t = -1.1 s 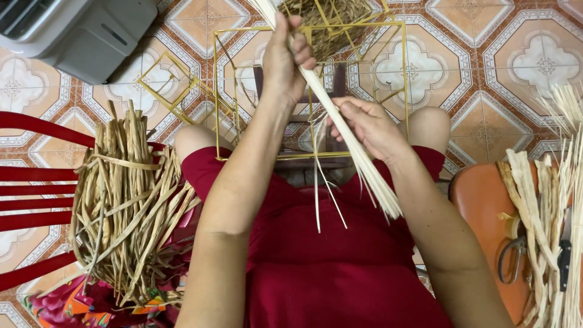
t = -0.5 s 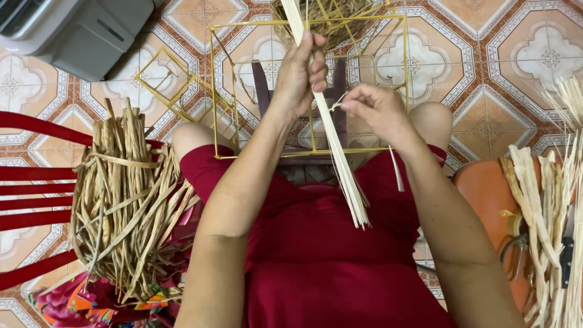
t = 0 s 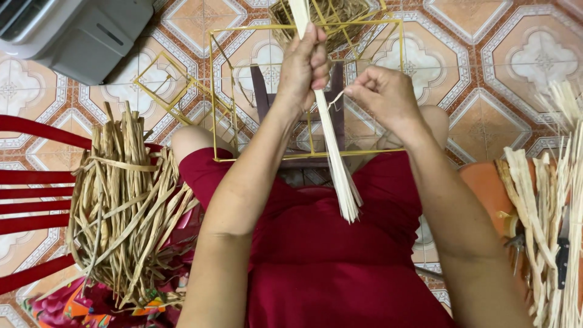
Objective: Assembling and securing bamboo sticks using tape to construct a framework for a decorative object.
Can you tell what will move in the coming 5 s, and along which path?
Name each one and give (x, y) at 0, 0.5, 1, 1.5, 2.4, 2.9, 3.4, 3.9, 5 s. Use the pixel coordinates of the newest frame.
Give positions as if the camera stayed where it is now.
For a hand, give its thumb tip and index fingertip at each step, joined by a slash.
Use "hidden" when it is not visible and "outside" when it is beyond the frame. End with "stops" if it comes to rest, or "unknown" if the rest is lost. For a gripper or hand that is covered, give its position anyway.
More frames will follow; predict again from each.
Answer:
bundle of thin bamboo sticks: (312, 59) (313, 51) (300, 45) (246, 37) (274, 64) (334, 85) (393, 130) (400, 144) (398, 144)
thin pale tying strip: (339, 96) (333, 94) (313, 129) (381, 136) outside outside stops
small bunch of wide dried fiber strips: (537, 228) (537, 228) (537, 228) (537, 228) (537, 228) (546, 241) (551, 243) (548, 236) (564, 247)
roll of yellowish tape: (513, 224) (513, 224) (513, 224) (513, 224) (513, 224) hidden hidden hidden (540, 219)
left hand: (308, 26)/(324, 40) (311, 15)/(328, 33) (297, 4)/(312, 23) outside (266, 45)/(284, 55) (353, 104)/(364, 118) (414, 159)/(412, 169) (424, 178)/(421, 189) (422, 177)/(418, 185)
right hand: (343, 104)/(350, 108) (343, 99)/(346, 103) (331, 113)/(333, 114) (394, 135)/(395, 141) outside (513, 218)/(556, 218) (503, 219)/(535, 206) (502, 223)/(521, 206) (521, 231)/(531, 214)

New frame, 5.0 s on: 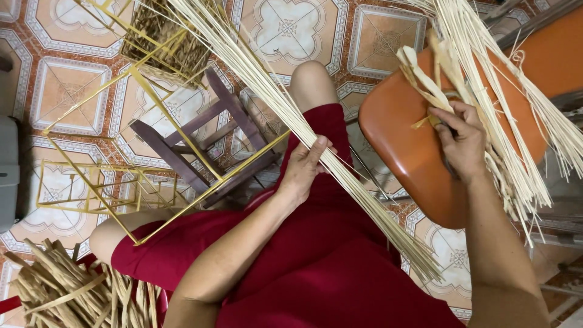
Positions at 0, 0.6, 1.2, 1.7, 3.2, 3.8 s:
bundle of thin bamboo sticks: (293, 120) (294, 119) (295, 120) (299, 122) (434, 141) (426, 127)
small bunch of wide dried fiber strips: (469, 123) (469, 128) (479, 130) (478, 127) (486, 140) (486, 140)
dark metal scissors: (444, 153) (444, 153) (444, 153) (444, 153) (444, 153) (463, 125)
roll of yellowish tape: (441, 111) (446, 101) (455, 105) (460, 99) (471, 109) (471, 109)
left hand: (323, 140)/(330, 146) (324, 140)/(330, 147) (320, 138)/(326, 143) (325, 140)/(331, 146) (343, 169)/(347, 165) (312, 172)/(317, 168)
right hand: (436, 128)/(432, 111) (430, 126)/(424, 114) (437, 120)/(438, 115) (448, 112)/(445, 104) (451, 192)/(470, 195) (473, 133)/(473, 135)

